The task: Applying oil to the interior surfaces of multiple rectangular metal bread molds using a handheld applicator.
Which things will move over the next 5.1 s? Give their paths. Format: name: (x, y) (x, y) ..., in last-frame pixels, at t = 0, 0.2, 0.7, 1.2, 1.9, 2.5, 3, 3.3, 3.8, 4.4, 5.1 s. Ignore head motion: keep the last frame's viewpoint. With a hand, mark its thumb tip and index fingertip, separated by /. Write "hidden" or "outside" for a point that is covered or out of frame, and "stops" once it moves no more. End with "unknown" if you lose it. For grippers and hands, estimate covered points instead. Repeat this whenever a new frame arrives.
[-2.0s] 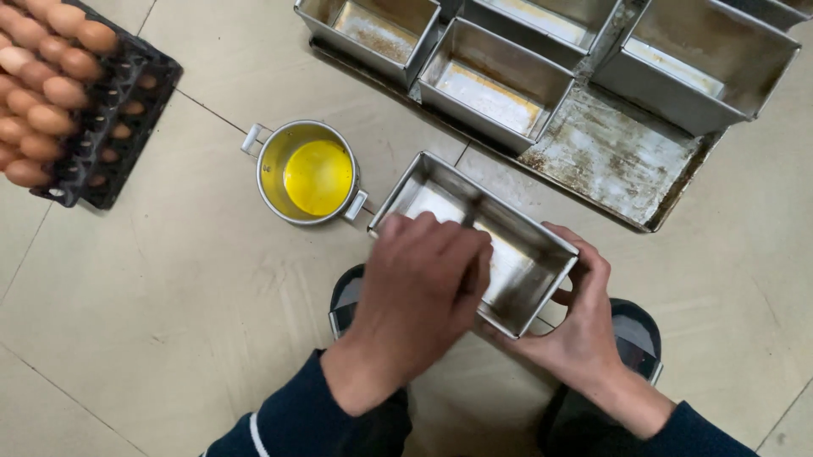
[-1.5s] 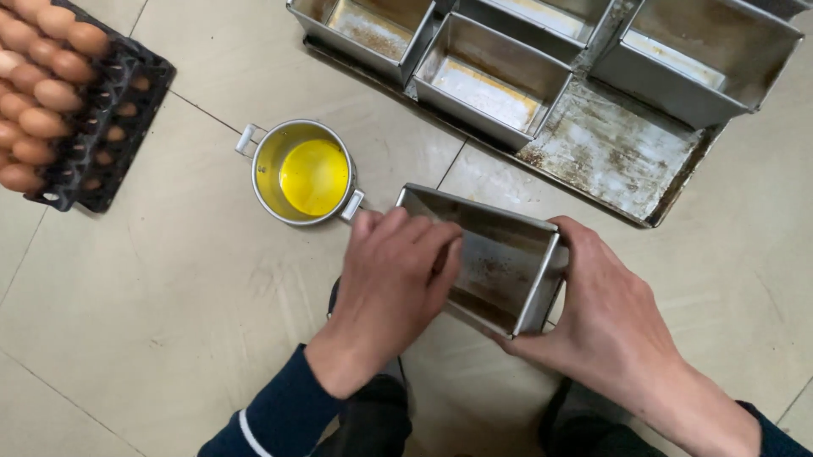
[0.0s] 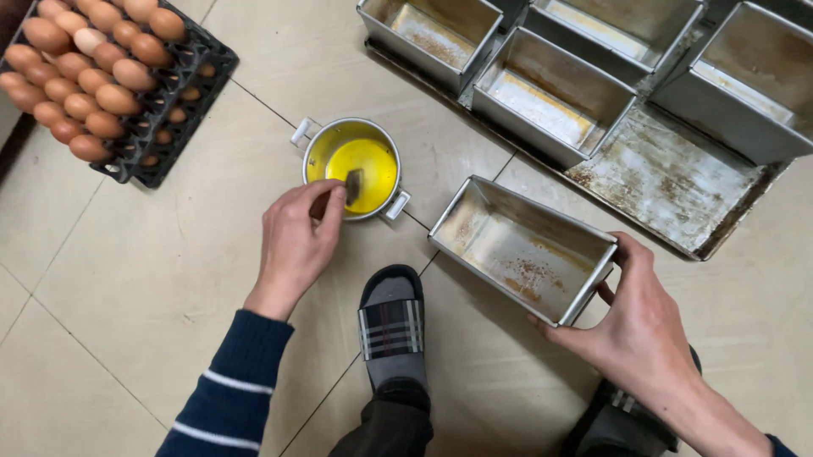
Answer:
rectangular metal bread mold: (522, 251) (525, 254) (526, 276) (534, 280) (532, 284) (524, 289) (519, 282) (517, 278) (539, 267) (543, 268) (548, 278)
wooden-handled oil brush: (340, 193) (369, 191) (461, 259) (478, 267) (458, 246) (474, 271) (468, 262) (464, 256) (456, 245) (469, 251) (468, 240)
left hand: (343, 194)/(344, 187) (363, 180)/(374, 179) (483, 240)/(478, 254) (506, 256)/(504, 258) (485, 232)/(490, 248) (497, 273)/(485, 281) (503, 302)/(490, 297) (502, 293)/(488, 290) (478, 230)/(458, 257) (498, 233)/(495, 242) (489, 227)/(493, 244)
right hand: (535, 330)/(614, 234) (543, 337)/(618, 232) (528, 345)/(589, 247) (536, 356)/(595, 246) (547, 367)/(604, 237) (555, 375)/(579, 248) (546, 377)/(565, 246) (556, 378)/(570, 246) (559, 359)/(615, 226) (545, 346)/(625, 226) (536, 347)/(612, 254)

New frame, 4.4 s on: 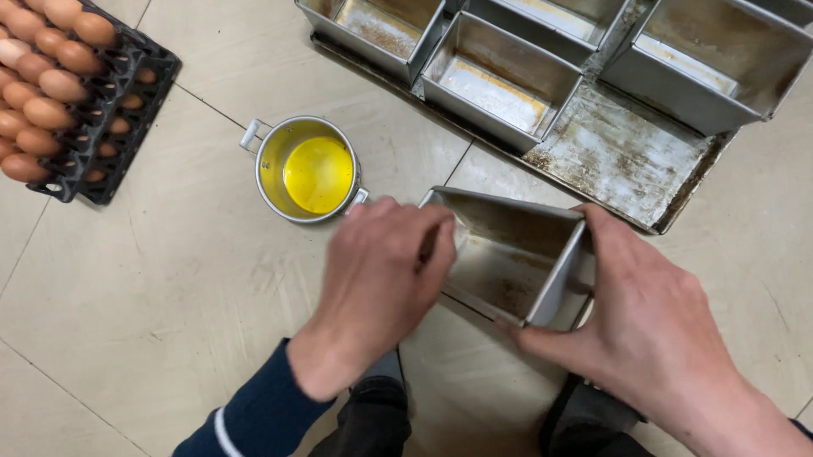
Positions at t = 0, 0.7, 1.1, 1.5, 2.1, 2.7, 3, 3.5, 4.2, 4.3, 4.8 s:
rectangular metal bread mold: (506, 256) (511, 267) (502, 246) (541, 189) (548, 188) (623, 127) (595, 122) (657, 121) (648, 123) (635, 122) (612, 131)
wooden-handled oil brush: (427, 246) (425, 235) (401, 220) (295, 166) (278, 158) (367, 174) (640, 220) (707, 308) (719, 324) (655, 233) (676, 311)
left hand: (453, 226)/(453, 235) (444, 221)/(452, 237) (431, 195)/(432, 193) (296, 148)/(300, 152) (273, 144)/(284, 152) (343, 172)/(370, 169) (646, 269)/(664, 236) (692, 353)/(740, 325) (735, 394)/(735, 372) (666, 292)/(672, 265) (696, 386)/(691, 368)
right hand: (512, 334)/(582, 208) (502, 337)/(572, 238) (522, 341)/(588, 207) (544, 282)/(647, 208) (547, 282)/(648, 211) (580, 228)/(728, 193) (710, 239)/(709, 209) (776, 225)/(723, 227) (692, 241)/outside (680, 240)/(760, 236) (689, 233)/(752, 213)

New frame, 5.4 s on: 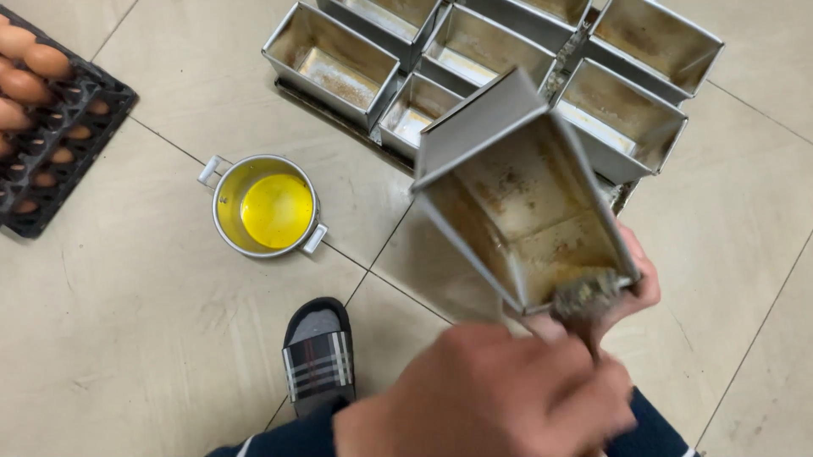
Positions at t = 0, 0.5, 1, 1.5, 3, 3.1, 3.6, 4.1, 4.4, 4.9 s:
rectangular metal bread mold: (521, 190) (552, 187) (530, 193) (529, 191) (496, 206) (483, 206) (500, 205) stops
wooden-handled oil brush: (584, 324) (357, 242) (256, 206) (213, 178) (492, 312) (475, 267) (536, 349) (510, 303) (520, 280) (556, 333)
left hand: (616, 389)/(598, 382) (440, 323)/(454, 298) (253, 193)/(258, 194) (206, 195)/(211, 181) (523, 303)/(523, 313) (498, 246)/(499, 260) (550, 356)/(529, 370) (534, 287)/(525, 286) (541, 290)/(532, 286) (563, 381)/(564, 393)
right hand: (615, 253)/(641, 248) (524, 274)/(641, 245) (506, 279)/(611, 242) (509, 277)/(610, 239) (512, 293)/(599, 267) (487, 291)/(587, 277) (549, 276)/(600, 267) (529, 282)/(603, 272) (545, 287)/(604, 270) (583, 274)/(587, 238)

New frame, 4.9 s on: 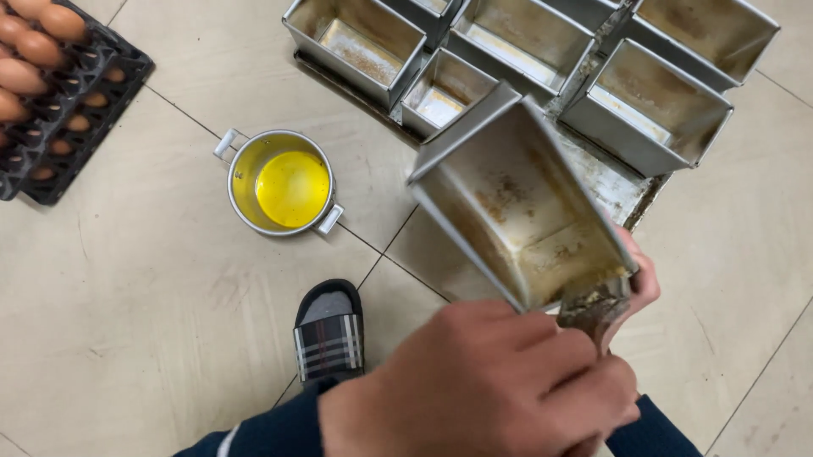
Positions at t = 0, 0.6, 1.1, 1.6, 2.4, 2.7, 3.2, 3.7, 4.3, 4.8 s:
rectangular metal bread mold: (521, 197) (508, 202) (494, 228) (466, 253) (458, 254) (463, 251) (443, 260) (458, 256) (458, 252) (465, 249)
wooden-handled oil brush: (589, 333) (558, 306) (258, 183) (275, 179) (451, 298) (492, 336) (477, 310) (483, 319) (474, 293) (452, 314)
left hand: (595, 384)/(594, 396) (554, 366)/(554, 388) (253, 172)/(259, 173) (277, 168)/(284, 167) (447, 331)/(461, 309) (478, 384)/(472, 386) (459, 354)/(468, 357) (490, 365)/(477, 357) (467, 332)/(475, 316) (457, 345)/(438, 348)
right hand: (607, 270)/(614, 233) (557, 267)/(627, 261) (501, 317)/(591, 245) (491, 327)/(546, 249) (490, 323)/(526, 240) (493, 325)/(540, 257) (482, 342)/(527, 275) (492, 329)/(537, 263) (488, 328)/(541, 257) (498, 320)/(549, 256)

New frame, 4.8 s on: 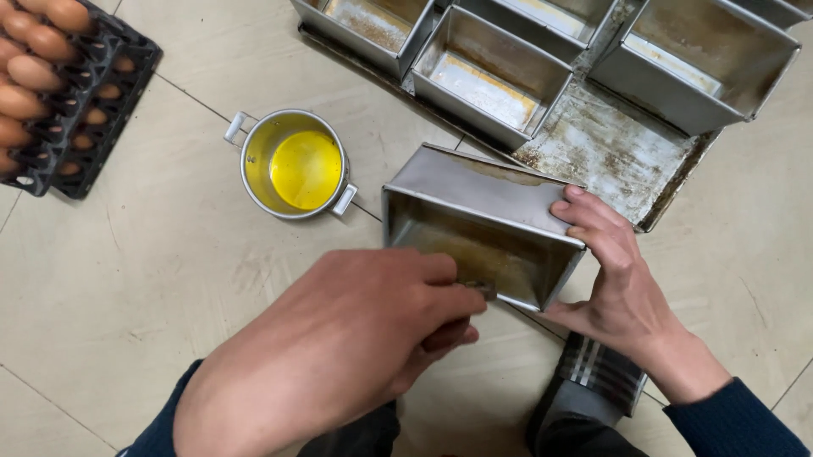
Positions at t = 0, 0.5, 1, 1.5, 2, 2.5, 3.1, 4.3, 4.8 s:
rectangular metal bread mold: (483, 226) (471, 230) (477, 228) (476, 226) (480, 226) (485, 221) (496, 234) (480, 234) (466, 235)
wooden-handled oil brush: (467, 297) (494, 284) (521, 280) (511, 303) (490, 263) (441, 286) (283, 166) (420, 236) (440, 238)
left hand: (473, 330)/(454, 332) (489, 340)/(486, 332) (506, 336)/(502, 331) (495, 388)/(495, 379) (480, 318)/(501, 291) (454, 338)/(462, 320) (282, 155)/(288, 156) (434, 271)/(429, 263) (452, 274)/(432, 274)
right hand: (521, 299)/(574, 231) (518, 316)/(569, 237) (517, 314)/(577, 237) (517, 303)/(576, 235) (518, 306)/(584, 238) (522, 298)/(576, 221) (537, 309)/(573, 202) (527, 314)/(555, 219) (515, 313)/(532, 215)

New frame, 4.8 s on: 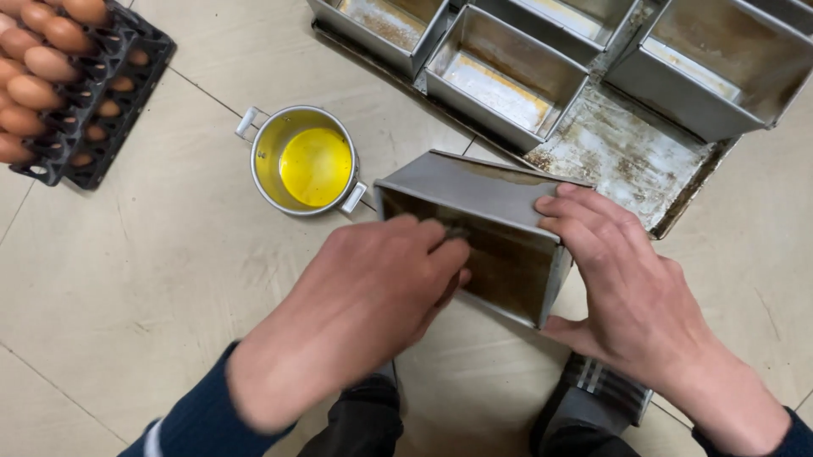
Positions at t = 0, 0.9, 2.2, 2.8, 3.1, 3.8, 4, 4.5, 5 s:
rectangular metal bread mold: (476, 236) (480, 236) (495, 224) (501, 219) (501, 220) (468, 227) (486, 225) (464, 271) (470, 267)
wooden-handled oil brush: (451, 239) (444, 243) (428, 223) (431, 234) (441, 246) (496, 261) (465, 320) (302, 169) (264, 148)
left hand: (462, 275)/(442, 274) (455, 275)/(439, 284) (437, 261)/(419, 264) (439, 285)/(419, 284) (454, 302)/(429, 299) (501, 305)/(503, 289) (455, 369)/(471, 347) (301, 155)/(304, 154) (259, 138)/(269, 132)
right hand: (524, 317)/(545, 217) (533, 315)/(545, 212) (534, 303)/(589, 221) (538, 295)/(595, 211) (541, 293)/(594, 211) (508, 316)/(564, 226) (531, 304)/(567, 207) (513, 321)/(537, 229) (518, 309)/(536, 234)

